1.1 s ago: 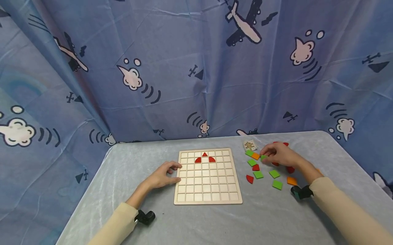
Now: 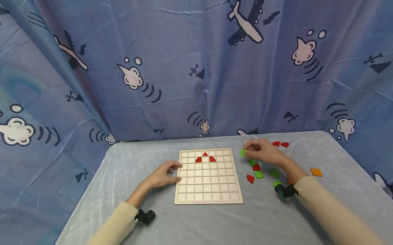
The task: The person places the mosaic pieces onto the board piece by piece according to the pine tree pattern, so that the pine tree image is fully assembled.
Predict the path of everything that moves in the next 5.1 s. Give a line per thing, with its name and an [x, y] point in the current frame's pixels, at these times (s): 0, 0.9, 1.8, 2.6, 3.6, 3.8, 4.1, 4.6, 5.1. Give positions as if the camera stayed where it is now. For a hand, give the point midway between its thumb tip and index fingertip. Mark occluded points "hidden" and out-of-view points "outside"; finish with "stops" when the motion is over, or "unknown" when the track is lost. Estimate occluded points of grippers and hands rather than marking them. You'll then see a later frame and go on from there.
green square tile: [243, 153] [220, 158] [206, 159] stops
right hand: [250, 152] [227, 155] [213, 157] [212, 157] [215, 154] [219, 154] [227, 154] [250, 150] [262, 150]

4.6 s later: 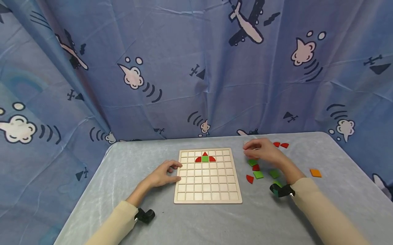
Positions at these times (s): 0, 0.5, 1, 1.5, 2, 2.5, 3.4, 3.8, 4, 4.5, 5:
orange square tile: [255, 156] [255, 156] [255, 156] [256, 156] [255, 156] [259, 153] [256, 152] [246, 151] [241, 151] [233, 157] [230, 162]
right hand: [250, 151] [261, 150] [260, 153] [260, 156] [260, 156] [263, 153] [259, 153] [250, 151] [246, 151] [239, 154] [237, 160]

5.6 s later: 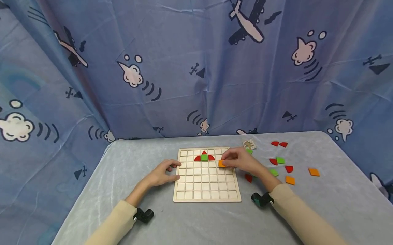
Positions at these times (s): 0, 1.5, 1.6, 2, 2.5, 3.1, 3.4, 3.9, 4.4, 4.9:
orange square tile: [222, 164] [207, 164] stops
right hand: [228, 161] [214, 161] [214, 161] [212, 162] [212, 162] [214, 163] [214, 164] [215, 163] [224, 159] [245, 150]

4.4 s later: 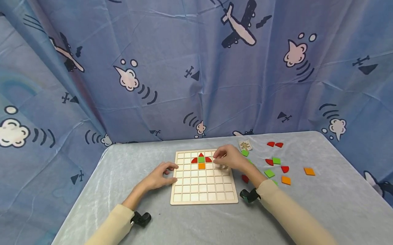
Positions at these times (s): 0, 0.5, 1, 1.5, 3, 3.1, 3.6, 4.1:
green square tile: [245, 153] [245, 153] [245, 153] [244, 153] [234, 153] [233, 153] [222, 160] [211, 160]
right hand: [221, 160] [241, 151] [249, 149] [249, 154] [241, 153] [240, 152] [228, 157] [219, 158]

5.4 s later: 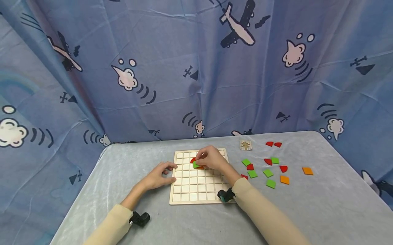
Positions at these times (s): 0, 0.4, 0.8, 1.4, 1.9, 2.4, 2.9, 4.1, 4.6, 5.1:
right hand: [202, 162] [201, 162] [200, 163] [200, 163] [206, 160] [229, 154] [248, 155] [250, 162] stops

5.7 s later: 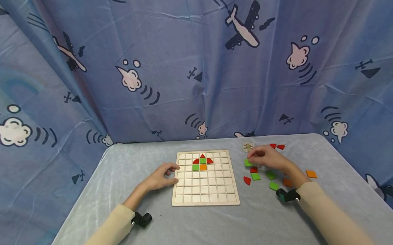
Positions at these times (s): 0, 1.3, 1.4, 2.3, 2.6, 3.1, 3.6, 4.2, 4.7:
green square tile: [248, 163] [214, 164] [213, 164] [210, 167] stops
right hand: [254, 160] [221, 159] [220, 160] [219, 164] [219, 164] [218, 165] [219, 166] [224, 162] [237, 159]

